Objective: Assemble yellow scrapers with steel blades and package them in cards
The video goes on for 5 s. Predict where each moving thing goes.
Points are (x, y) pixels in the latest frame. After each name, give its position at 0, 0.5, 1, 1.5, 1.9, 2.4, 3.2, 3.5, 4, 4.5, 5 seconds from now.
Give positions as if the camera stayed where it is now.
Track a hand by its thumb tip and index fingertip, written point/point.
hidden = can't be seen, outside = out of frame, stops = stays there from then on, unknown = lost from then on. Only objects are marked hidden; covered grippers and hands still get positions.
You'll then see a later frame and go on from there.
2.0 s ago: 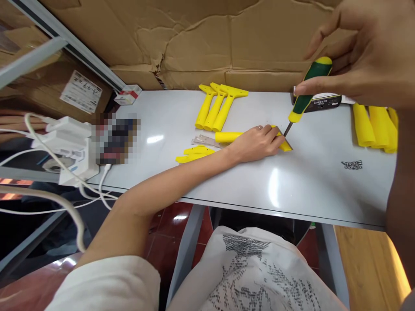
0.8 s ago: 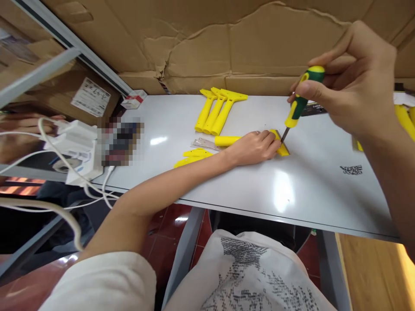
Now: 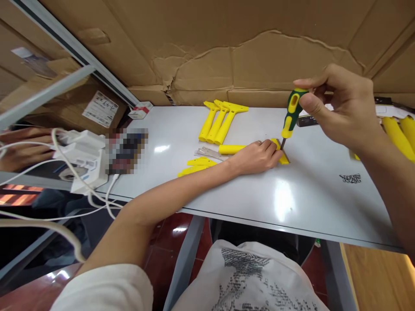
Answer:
green and yellow screwdriver: (291, 117) (291, 114) (293, 118) (289, 120) (293, 123) (294, 122) (294, 121) (286, 124) stops
right hand: (294, 103)/(296, 90) (297, 98)/(288, 92) (294, 106)/(298, 97) (292, 110)/(293, 99) (289, 108)/(281, 93) (298, 104)/(282, 87) (296, 109)/(289, 96) (287, 112)/(278, 102) (283, 119)/(280, 102) (288, 116)/(283, 103) (284, 117)/(279, 105)

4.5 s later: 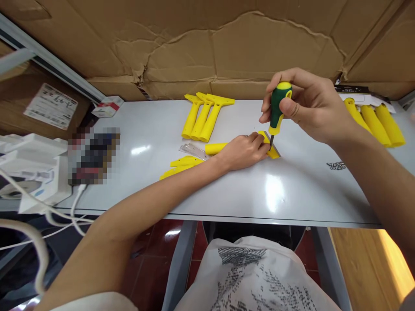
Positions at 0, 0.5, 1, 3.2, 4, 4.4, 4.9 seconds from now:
green and yellow screwdriver: (278, 113) (276, 114) (277, 119) (291, 135) (292, 132) (287, 135) (285, 137)
left hand: (267, 152)/(260, 148) (267, 151)/(260, 147) (268, 151)/(259, 148) (270, 154)/(259, 152) (268, 152)/(260, 156) stops
right hand: (278, 107)/(271, 93) (273, 108)/(267, 96) (271, 113)/(263, 102) (289, 139)/(295, 141) (279, 139)/(276, 140) (275, 141)/(272, 142) (273, 140)/(272, 143)

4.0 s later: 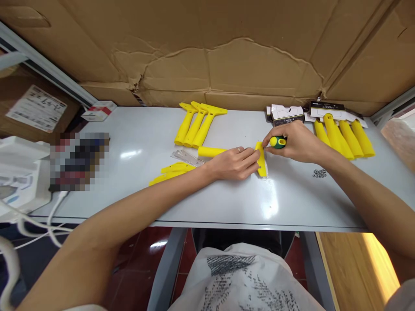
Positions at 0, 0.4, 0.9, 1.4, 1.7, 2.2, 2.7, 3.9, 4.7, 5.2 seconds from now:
green and yellow screwdriver: (278, 143) (274, 145) (272, 146) (273, 150) (273, 148) (271, 153) hidden (292, 135) stops
yellow scraper with steel blade: (235, 155) (233, 156) (233, 158) (235, 157) (234, 158) (235, 158) (235, 157) (243, 138) (243, 139) (245, 142)
left hand: (256, 160)/(250, 164) (257, 160)/(250, 164) (256, 159)/(250, 164) (254, 158)/(250, 163) (256, 160)/(250, 164) (255, 158)/(250, 163) (252, 154)/(251, 160) (274, 136)/(262, 132) (270, 137)/(261, 134) (273, 140)/(263, 138)
right hand: (266, 148)/(264, 149) (263, 149)/(261, 151) (261, 149)/(261, 151) (266, 152)/(256, 153) (264, 151)/(256, 152) (266, 152)/(253, 150) unknown

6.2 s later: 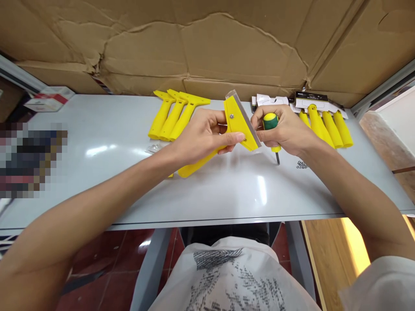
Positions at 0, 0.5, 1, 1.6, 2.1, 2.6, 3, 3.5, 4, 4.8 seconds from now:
green and yellow screwdriver: (272, 130) (277, 127) (293, 127) (282, 140) (283, 143) (292, 119) (278, 123) (272, 128) (273, 129) (277, 128)
yellow scraper with steel blade: (222, 141) (220, 141) (222, 159) (223, 165) (223, 166) (222, 166) (223, 167) (223, 169) stops
small metal screw: hidden hidden hidden hidden hidden (266, 161) (250, 157) (249, 162) (249, 160) (249, 163)
left hand: (259, 140)/(246, 141) (260, 138)/(244, 135) (254, 147)/(245, 147) (253, 154)/(248, 154) (251, 154)/(247, 154) (249, 156)/(247, 156) (248, 158)/(247, 158) (249, 160)/(245, 161) (250, 168)/(247, 161) (257, 173)/(250, 163)
right hand: (247, 143)/(256, 130) (248, 134)/(255, 123) (258, 115)/(272, 113) (251, 142)/(264, 134) (251, 143)/(264, 135) (276, 84)/(294, 95) (277, 84)/(292, 100) (266, 90)/(281, 102) (270, 89)/(284, 105) (276, 87)/(287, 109)

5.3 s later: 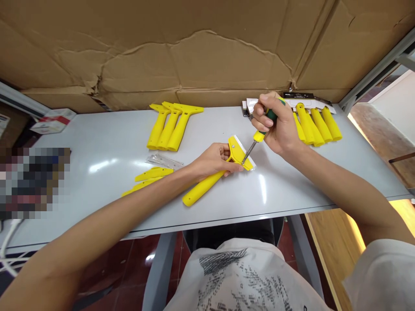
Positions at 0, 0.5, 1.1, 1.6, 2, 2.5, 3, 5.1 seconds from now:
green and yellow screwdriver: (263, 129) (264, 129) (280, 114) (273, 116) (271, 114) (265, 127) (262, 133) hidden
yellow scraper with steel blade: (219, 173) (219, 173) (218, 174) (226, 175) (208, 160) (208, 165) (206, 167) (208, 163)
left hand: (249, 172)/(244, 164) (251, 169)/(244, 164) (247, 172)/(242, 167) (256, 181)/(252, 171) (237, 161)/(241, 165) (229, 168)/(234, 173) (229, 168)/(225, 180) (232, 161)/(232, 163)
right hand: (257, 92)/(273, 109) (258, 87)/(273, 107) (271, 82)/(287, 93) (268, 88)/(275, 92) (270, 85)/(277, 99) (269, 103)/(276, 109) (265, 107)/(274, 114) unknown

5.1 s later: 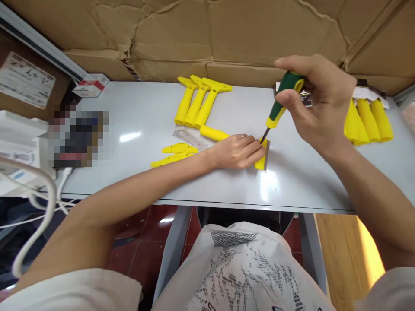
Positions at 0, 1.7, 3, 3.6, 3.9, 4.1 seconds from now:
yellow scraper with steel blade: (236, 145) (241, 140) stops

